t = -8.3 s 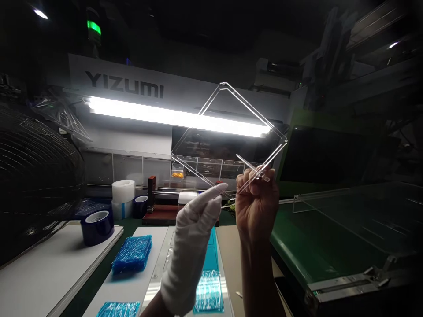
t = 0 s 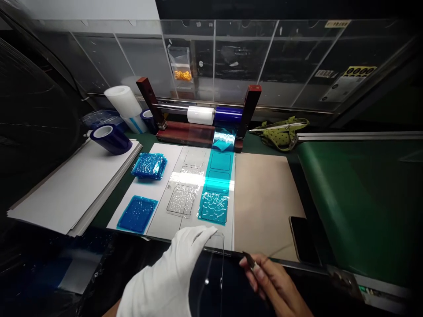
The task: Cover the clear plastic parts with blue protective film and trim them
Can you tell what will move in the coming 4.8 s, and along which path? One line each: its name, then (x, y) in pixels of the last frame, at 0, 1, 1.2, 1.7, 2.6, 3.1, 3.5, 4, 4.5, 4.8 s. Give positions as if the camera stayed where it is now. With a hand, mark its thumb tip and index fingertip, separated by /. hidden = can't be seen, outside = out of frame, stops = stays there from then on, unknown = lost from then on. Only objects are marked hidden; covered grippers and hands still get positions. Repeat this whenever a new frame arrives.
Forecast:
clear plastic plate: (205, 273) (199, 256) (200, 259) (196, 237) (241, 53) hidden hidden hidden hidden hidden
metal scalpel: (252, 263) (218, 266) (217, 270) (260, 223) hidden hidden hidden hidden hidden hidden
left hand: (198, 281)/(211, 231) (202, 295)/(219, 227) (197, 301)/(211, 225) (197, 258)/(205, 195) unknown
right hand: (255, 266)/(238, 259) (201, 316)/(217, 292) (207, 311)/(218, 292) (249, 228)/(256, 230) unknown

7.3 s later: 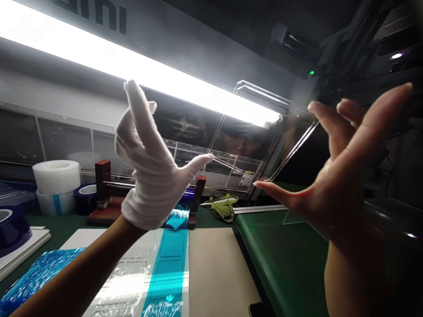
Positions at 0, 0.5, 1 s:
clear plastic plate: (261, 134) (295, 113) (301, 120)
left hand: (213, 156)/(146, 73) (237, 146)/(151, 22) (226, 149)/(135, 19)

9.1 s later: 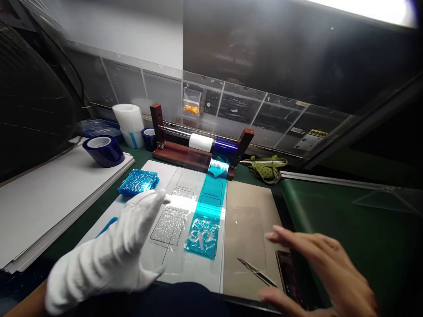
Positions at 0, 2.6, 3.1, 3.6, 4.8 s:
metal scalpel: (258, 273) (258, 273) (258, 273) (258, 273) outside
clear plastic plate: (162, 238) (178, 241) (179, 254) (167, 233) (239, 283)
clear plastic plate with sprue: (245, 251) (238, 258) (247, 266) (249, 210) (268, 222)
right hand: (261, 280)/(275, 231) (222, 307)/(235, 220) outside/(249, 230) (247, 222)/(264, 203) outside/(265, 311)

